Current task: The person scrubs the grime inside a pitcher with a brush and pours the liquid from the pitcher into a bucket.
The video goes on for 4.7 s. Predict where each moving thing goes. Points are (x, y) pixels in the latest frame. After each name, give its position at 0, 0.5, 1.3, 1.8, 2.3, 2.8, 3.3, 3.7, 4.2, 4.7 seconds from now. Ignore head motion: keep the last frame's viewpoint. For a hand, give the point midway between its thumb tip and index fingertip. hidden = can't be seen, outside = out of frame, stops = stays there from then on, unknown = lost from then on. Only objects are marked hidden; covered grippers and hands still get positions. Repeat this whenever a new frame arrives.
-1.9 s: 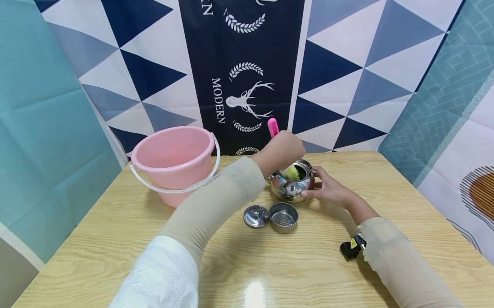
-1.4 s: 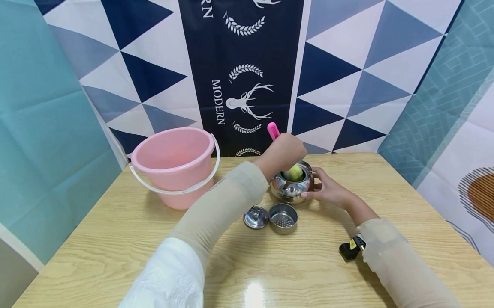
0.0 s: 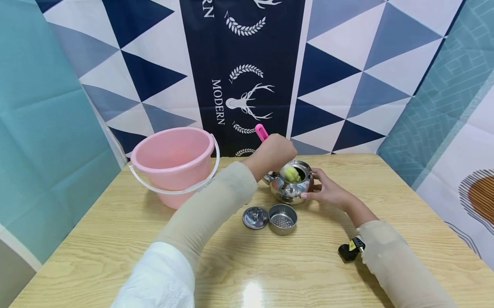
yellow sponge brush with pink handle: (290, 173) (294, 172) (299, 176) (291, 174) (292, 172) (301, 175) (298, 177) (292, 175) (291, 173) (298, 173)
left hand: (290, 159) (297, 159) (303, 169) (292, 164) (297, 159) (306, 166) (302, 170) (294, 165) (293, 159) (302, 160)

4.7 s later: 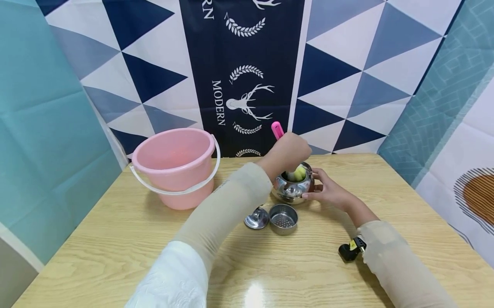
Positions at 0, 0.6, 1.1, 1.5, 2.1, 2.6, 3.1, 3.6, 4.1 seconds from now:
left hand: (302, 160) (306, 169) (294, 166) (292, 160) (303, 165) (295, 175) (287, 164) (292, 160) (307, 167)

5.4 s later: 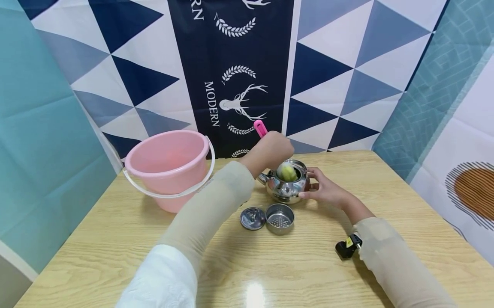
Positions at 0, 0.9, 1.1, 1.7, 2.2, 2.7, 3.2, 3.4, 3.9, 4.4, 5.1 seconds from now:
yellow sponge brush with pink handle: (287, 172) (294, 179) (289, 178) (286, 172) (291, 173) (295, 178) (288, 178) (283, 175) (287, 173) (295, 176) (286, 176)
left hand: (286, 159) (297, 172) (283, 178) (285, 159) (298, 160) (301, 169) (283, 179) (282, 167) (288, 159) (300, 167) (282, 178)

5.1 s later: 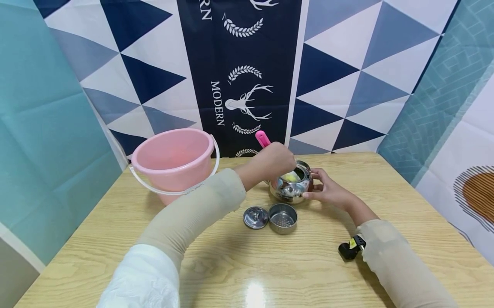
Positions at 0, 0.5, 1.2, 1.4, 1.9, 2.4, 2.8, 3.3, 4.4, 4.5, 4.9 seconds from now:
yellow sponge brush with pink handle: (290, 176) (291, 173) (294, 173) (293, 173) (292, 171) (292, 170) (291, 168) (291, 165) (284, 167) (283, 168) (279, 169)
left hand: (286, 177) (294, 160) (301, 159) (300, 158) (297, 155) (297, 152) (296, 150) (296, 146) (276, 152) (272, 154) (266, 158)

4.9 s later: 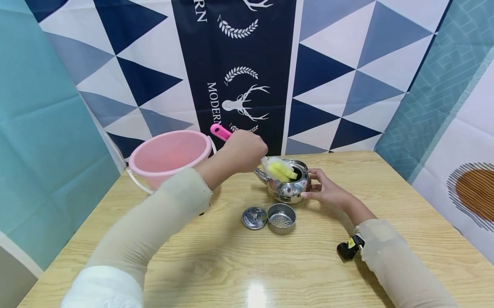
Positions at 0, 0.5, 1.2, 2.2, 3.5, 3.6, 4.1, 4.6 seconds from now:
yellow sponge brush with pink handle: (276, 169) (275, 170) (273, 170) (248, 176) (232, 198) stops
left hand: (263, 158) (260, 165) (260, 174) (235, 190) (220, 210) (220, 211) (221, 214) (221, 218)

